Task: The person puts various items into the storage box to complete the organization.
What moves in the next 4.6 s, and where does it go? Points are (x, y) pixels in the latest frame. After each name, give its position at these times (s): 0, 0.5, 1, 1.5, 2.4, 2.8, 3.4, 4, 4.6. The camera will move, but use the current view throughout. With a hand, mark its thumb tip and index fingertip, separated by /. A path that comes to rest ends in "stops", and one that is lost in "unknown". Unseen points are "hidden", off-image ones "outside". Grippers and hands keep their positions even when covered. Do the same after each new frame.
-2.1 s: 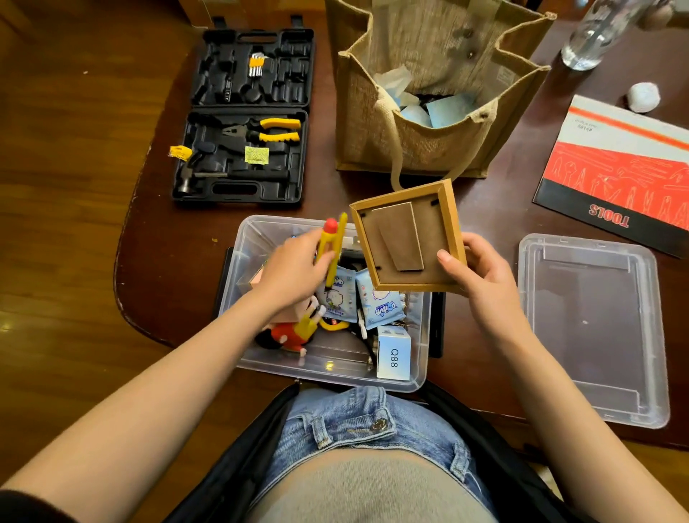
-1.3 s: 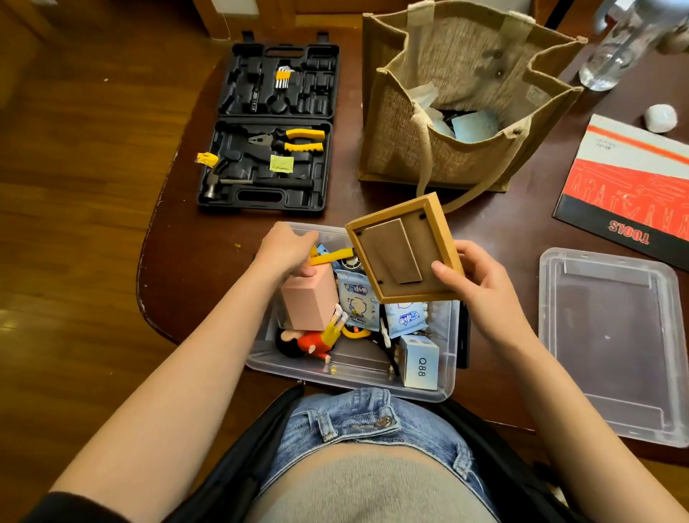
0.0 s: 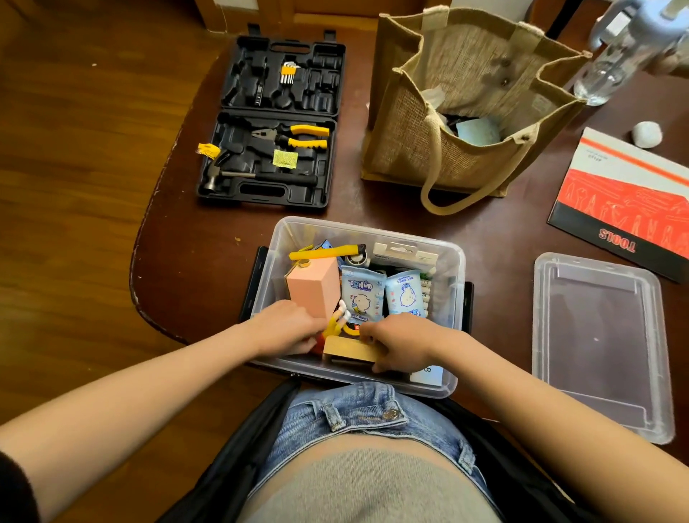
wooden photo frame: (353, 349) (347, 351) (369, 357) (374, 357) (372, 361) stops
cartoon boy figure in red and yellow: (328, 329) (314, 325) hidden hidden hidden hidden hidden (315, 342) hidden
light blue Q88 box: (426, 374) (426, 374) (420, 361) (421, 358) (431, 354) (434, 357) (428, 315) (455, 300) (419, 291)
blue wet wipe packet: (405, 294) (405, 294) (405, 294) (405, 294) (405, 294) (405, 294) (408, 285) (395, 339) (419, 333)
left hand: (319, 334)/(322, 330) (304, 315)/(298, 317) (360, 368)/(369, 345) (352, 357)/(351, 346) (353, 368)/(374, 350) (366, 371)/(379, 359) (401, 290)/(397, 265) (373, 340)/(367, 327) (383, 300)/(382, 278)
right hand: (368, 364)/(361, 334) (360, 369)/(355, 340) (418, 373)/(402, 331) (423, 373)/(400, 347) (405, 352)/(408, 342) (410, 347)/(409, 326) (425, 318)/(431, 289) (462, 286)/(463, 265) (414, 292)/(428, 277)

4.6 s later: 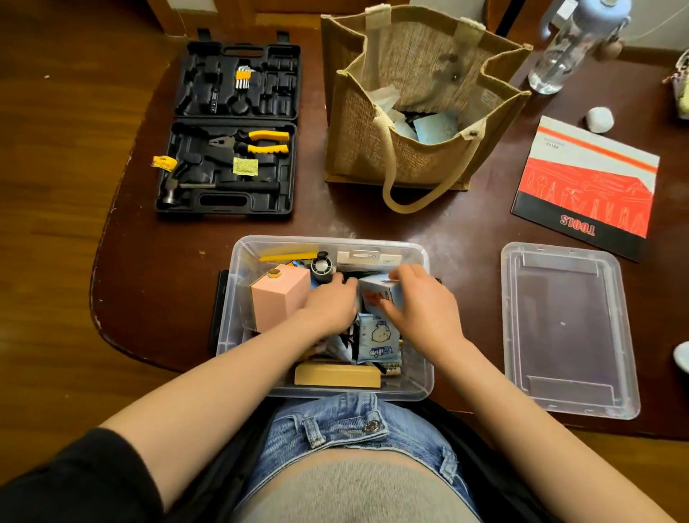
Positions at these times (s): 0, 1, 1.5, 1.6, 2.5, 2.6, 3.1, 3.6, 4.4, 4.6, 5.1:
light blue Q88 box: (381, 294) (390, 290) (400, 282) (399, 282) (395, 284) (381, 282) (356, 283) (350, 278) (360, 283) stops
blue wet wipe packet: (379, 339) (379, 339) (379, 339) (379, 339) (379, 339) (379, 339) (379, 339) (379, 339) (374, 338) (372, 340) (385, 366)
small white cylindrical bottle: (358, 296) (358, 296) (358, 296) (358, 296) (351, 318) (352, 324) (345, 326) (349, 325) (350, 321) stops
left hand: (352, 304)/(350, 282) (363, 299)/(345, 300) (350, 313)/(355, 303) (349, 295)/(349, 283) (354, 322)/(356, 310) (356, 330)/(360, 316) (362, 326)/(354, 321) (352, 321)/(344, 313) (356, 290)/(348, 298) (358, 294)/(349, 298) (344, 320)/(338, 302)
right hand: (378, 296)/(391, 279) (393, 287)/(407, 263) (402, 273)/(420, 244) (401, 275)/(419, 242) (400, 281)/(413, 254) (384, 288)/(391, 259) (376, 301)/(364, 266) (369, 302)/(355, 277) (368, 320)/(380, 300) (384, 332)/(384, 302) (382, 368)/(401, 361)

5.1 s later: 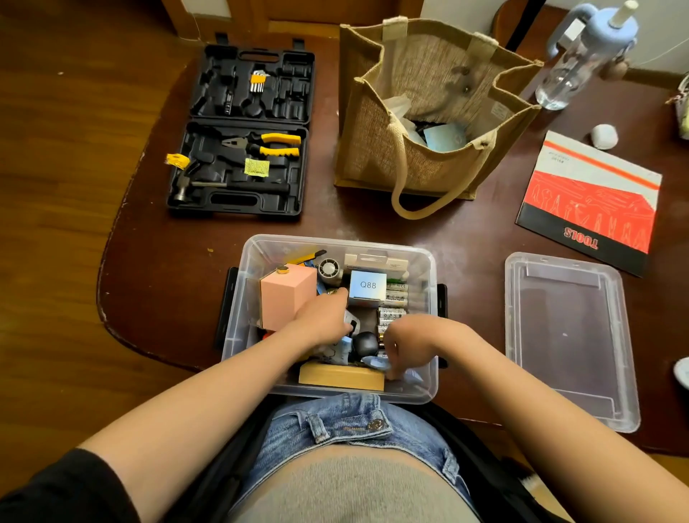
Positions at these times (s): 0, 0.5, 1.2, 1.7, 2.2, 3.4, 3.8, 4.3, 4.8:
pink rose box with clear lid: (287, 295) (287, 295) (287, 295) (293, 294) (298, 294) (294, 300) (296, 288) (249, 280) (232, 261)
blue wet wipe packet: (390, 368) (380, 360) (379, 358) (378, 358) (384, 355) stops
small white cylindrical bottle: (351, 322) (350, 320) (358, 316) (369, 305) stops
left hand: (349, 322)/(344, 304) (343, 321)/(355, 307) (347, 320)/(360, 306) (301, 295)/(283, 260) (303, 293)/(295, 267) (288, 313)/(281, 253) (252, 271)/(264, 243) (227, 255)/(255, 262) (196, 253)/(235, 253)
right hand: (386, 370)/(405, 363) (373, 348)/(384, 349) (368, 342)/(378, 341) (367, 337)/(376, 344) (350, 351)/(349, 345) (334, 262)/(320, 300) (293, 279)/(304, 264) (252, 299)/(279, 228) (303, 342)/(307, 334)

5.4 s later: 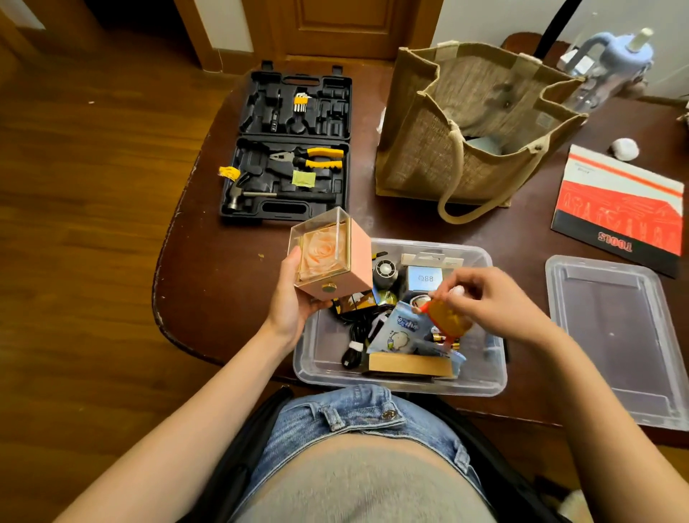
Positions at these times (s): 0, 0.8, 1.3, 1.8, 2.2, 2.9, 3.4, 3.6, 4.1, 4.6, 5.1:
cartoon boy figure in red and yellow: (448, 318) (453, 303) (453, 303) (453, 303) (453, 303) (453, 303) (453, 303) (447, 321) (446, 318) stops
pink rose box with clear lid: (332, 256) (316, 264) (314, 269) (372, 297) (380, 315) (373, 334) (367, 338) (370, 341) (374, 336) stops
blue wet wipe packet: (399, 332) (399, 332) (399, 332) (399, 332) (399, 332) (399, 332) (399, 332) (399, 332) (419, 343) (404, 345) (404, 345)
orange panda puzzle cube: (355, 302) (355, 302) (355, 302) (355, 302) (355, 302) (355, 302) (355, 302) (355, 302) (355, 302) (362, 282) (359, 279)
bundled black cable with white tie: (356, 343) (350, 358) (357, 336) hidden hidden (382, 308) (386, 316) (380, 329) stops
left hand: (299, 250)/(335, 251) (291, 261)/(315, 258) (297, 260)/(308, 254) (346, 294)/(331, 267) (349, 297)/(335, 295) (331, 342)/(325, 318) (359, 324)/(358, 312) (370, 315)/(374, 310) (430, 339)/(423, 333) (366, 285)/(348, 272) (374, 286)/(332, 266)
right hand: (439, 294)/(434, 301) (353, 344)/(350, 346) (348, 354)/(367, 340) (385, 337)/(400, 333) (390, 339)/(381, 322) (391, 340)/(381, 332) (393, 315)/(375, 317) (432, 276)/(421, 280) (465, 289)/(457, 281) (446, 286)/(445, 274) (424, 289)/(416, 288)

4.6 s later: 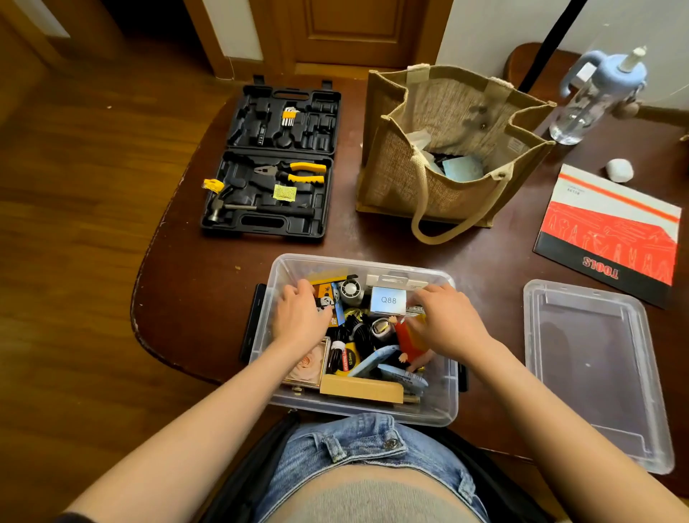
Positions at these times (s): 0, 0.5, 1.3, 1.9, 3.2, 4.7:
yellow utility knife: (332, 279) (332, 279) (332, 279) (332, 279) (336, 276) (378, 279)
yellow glue stick with red cap: hidden hidden (308, 290) (308, 290) (325, 289) (310, 257)
orange panda puzzle cube: (324, 301) (325, 296) (297, 358) (293, 369) stops
coiled black cable: hidden hidden (310, 309) (310, 309) (325, 318) (318, 289)
left hand: (328, 304)/(312, 290) (339, 304)/(301, 282) (291, 307)/(273, 336) (306, 333)/(315, 337) (309, 295)/(313, 283) (315, 278)/(312, 268)
right hand: (402, 311)/(405, 298) (377, 314)/(371, 311) (307, 337)/(301, 320) (312, 337)/(312, 340) (353, 265)/(368, 279) (404, 296)/(402, 319)

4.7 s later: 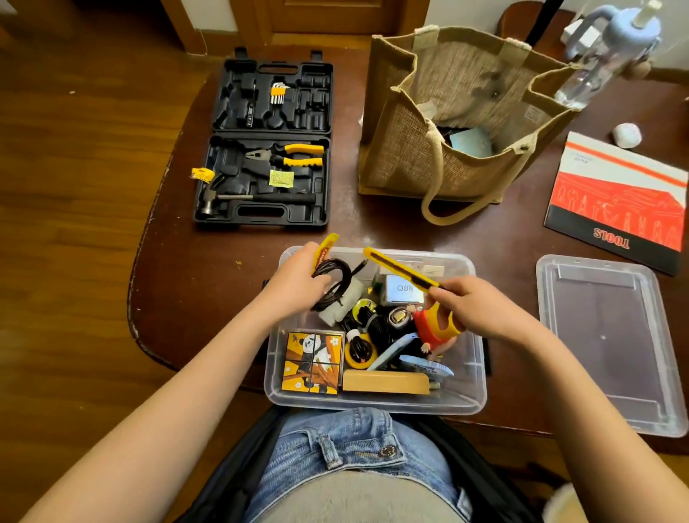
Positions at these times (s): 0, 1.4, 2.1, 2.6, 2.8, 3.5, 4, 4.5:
blue wet wipe packet: (392, 352) (399, 315) (403, 286) (416, 266) (415, 266) (334, 297) (324, 279) (317, 296)
small grey handheld fan: (342, 303) (351, 290) (349, 290) (380, 337) (380, 356) (362, 349) stops
left hand: (328, 271)/(325, 261) (360, 318)/(367, 318) (353, 305)/(341, 295) (374, 357)/(386, 324) (383, 353)/(388, 342) (318, 323)/(311, 304) (329, 326)/(322, 338) (324, 325)/(324, 312)
right hand: (427, 285)/(427, 309) (429, 290)/(429, 295) (433, 252)/(427, 265) (452, 235)/(441, 242) (450, 233)/(439, 241) (333, 271)/(325, 267) (337, 281)/(323, 278) (335, 304)/(330, 293)

